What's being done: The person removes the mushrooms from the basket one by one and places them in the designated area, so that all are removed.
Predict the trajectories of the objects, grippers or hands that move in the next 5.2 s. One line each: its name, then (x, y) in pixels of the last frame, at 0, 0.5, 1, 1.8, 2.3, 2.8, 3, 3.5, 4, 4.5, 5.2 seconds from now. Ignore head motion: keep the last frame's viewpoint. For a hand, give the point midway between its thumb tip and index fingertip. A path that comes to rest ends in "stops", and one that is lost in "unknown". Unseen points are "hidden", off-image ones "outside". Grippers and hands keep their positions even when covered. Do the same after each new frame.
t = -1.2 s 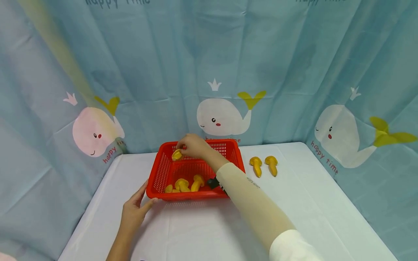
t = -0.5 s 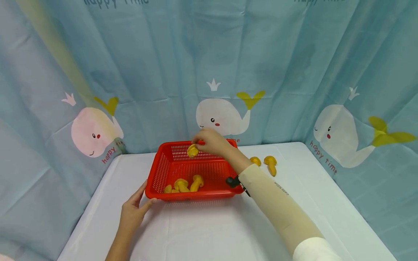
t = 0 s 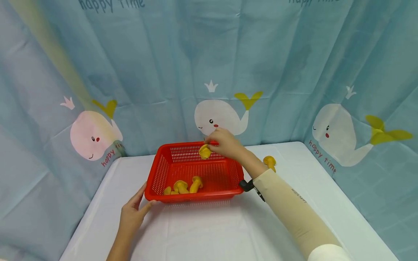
yellow mushroom: (205, 152) (222, 150) (236, 149) (260, 150) (272, 150) (278, 152) (281, 154) (284, 158) (285, 161) (288, 165) (288, 166)
right hand: (202, 145) (219, 142) (234, 143) (258, 144) (271, 145) (278, 147) (281, 150) (284, 154) (285, 157) (286, 158) (289, 160)

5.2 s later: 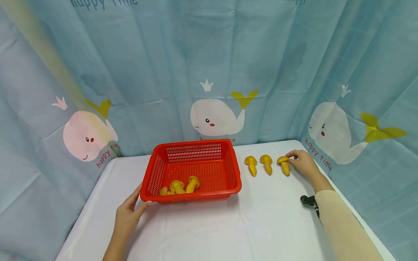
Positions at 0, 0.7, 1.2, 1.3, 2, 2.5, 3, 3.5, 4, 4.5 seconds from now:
right hand: (285, 159) (287, 158) (280, 152) (277, 151) (254, 154) (234, 159) (213, 163) (194, 167) (178, 169) (160, 176)

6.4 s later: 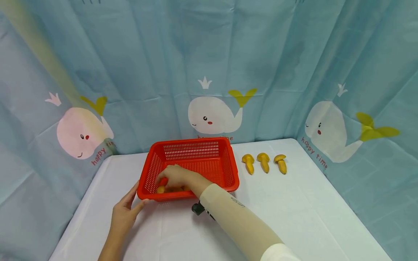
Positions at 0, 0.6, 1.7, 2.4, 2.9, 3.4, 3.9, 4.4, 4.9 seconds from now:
yellow mushroom: (162, 190) (162, 188) (163, 176) (187, 168) (205, 168) (219, 173) (231, 177) (237, 177) (242, 174)
right hand: (155, 189) (154, 192) (155, 171) (180, 161) (201, 161) (216, 166) (229, 171) (234, 171) (240, 168)

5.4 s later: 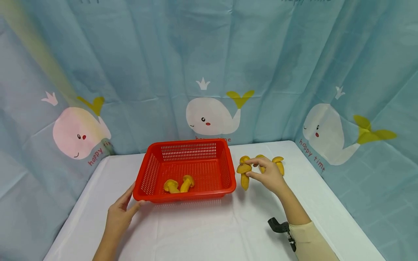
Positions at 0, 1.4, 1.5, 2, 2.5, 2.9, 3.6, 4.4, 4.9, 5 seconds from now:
yellow mushroom: (244, 175) (252, 183) (252, 183) stops
right hand: (243, 169) (249, 177) (249, 177) (249, 178) (249, 179) (250, 180) (250, 179) (250, 172) (249, 168) (247, 168)

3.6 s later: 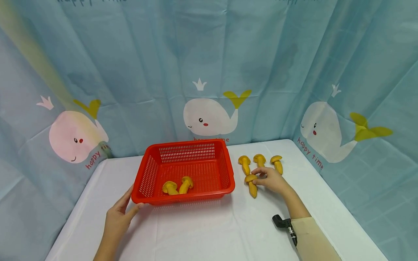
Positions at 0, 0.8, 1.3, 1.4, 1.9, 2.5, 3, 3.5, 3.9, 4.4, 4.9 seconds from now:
right hand: (249, 179) (249, 171) (247, 168) (245, 168) (229, 164) (207, 159) (185, 160) (166, 163) (158, 167) (155, 174) (159, 179)

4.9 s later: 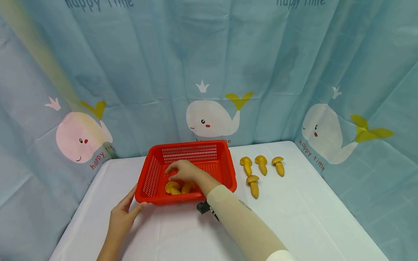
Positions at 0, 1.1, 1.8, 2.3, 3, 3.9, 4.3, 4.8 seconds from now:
yellow mushroom: (173, 189) (173, 188) (173, 188) (168, 184) (168, 179) (186, 172) (197, 170) (212, 171)
right hand: (162, 179) (167, 186) (166, 183) (160, 177) (160, 172) (179, 164) (192, 160) (208, 163)

